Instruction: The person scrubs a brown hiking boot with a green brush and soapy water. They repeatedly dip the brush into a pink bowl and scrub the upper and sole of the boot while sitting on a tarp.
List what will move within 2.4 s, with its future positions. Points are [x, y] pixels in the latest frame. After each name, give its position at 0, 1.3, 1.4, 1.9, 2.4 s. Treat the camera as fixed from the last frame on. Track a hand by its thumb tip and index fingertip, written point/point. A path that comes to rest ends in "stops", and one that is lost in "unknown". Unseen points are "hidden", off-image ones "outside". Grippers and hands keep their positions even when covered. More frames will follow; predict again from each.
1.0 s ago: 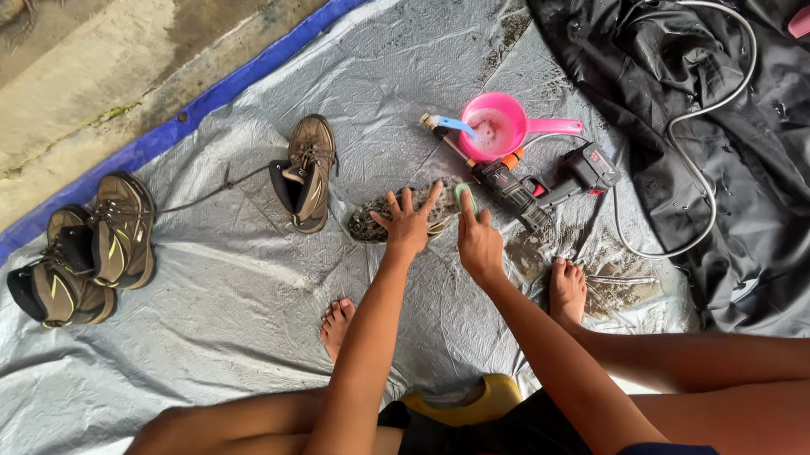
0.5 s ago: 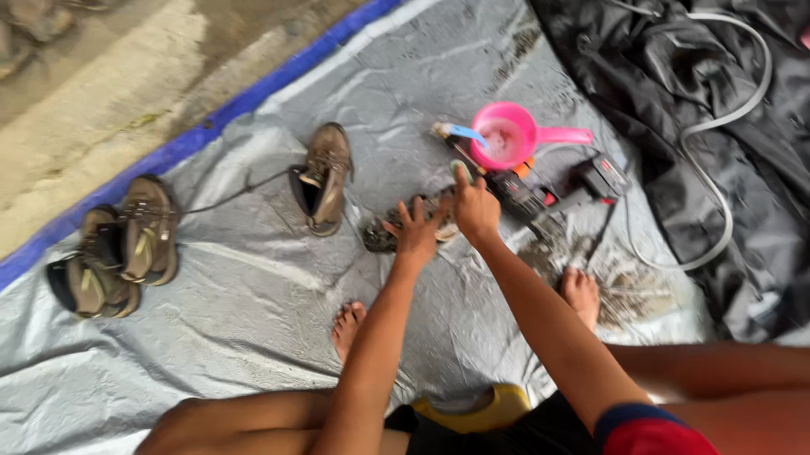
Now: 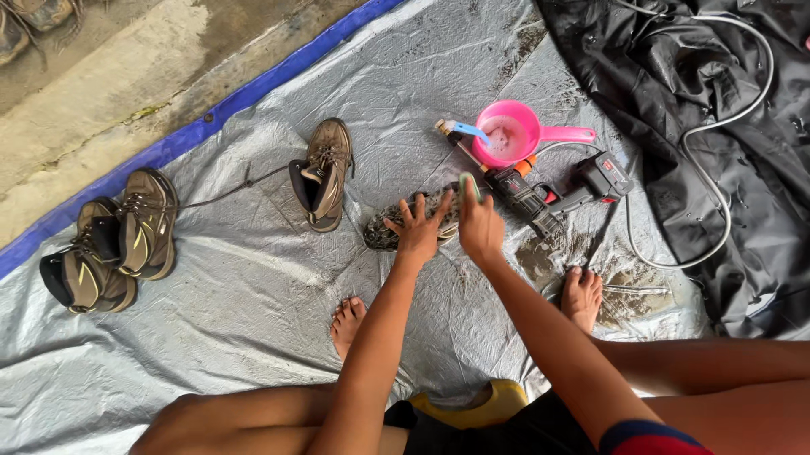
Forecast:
green scrub brush: [467, 188] [459, 195] [453, 173] [457, 213] [455, 221]
left hand: [439, 229]/[448, 194] [439, 231]/[432, 192] [437, 232]/[430, 191] stops
right hand: [460, 200]/[463, 177] [458, 210]/[456, 181] [454, 191]/[451, 164] [458, 232]/[454, 201] [459, 246]/[450, 213]

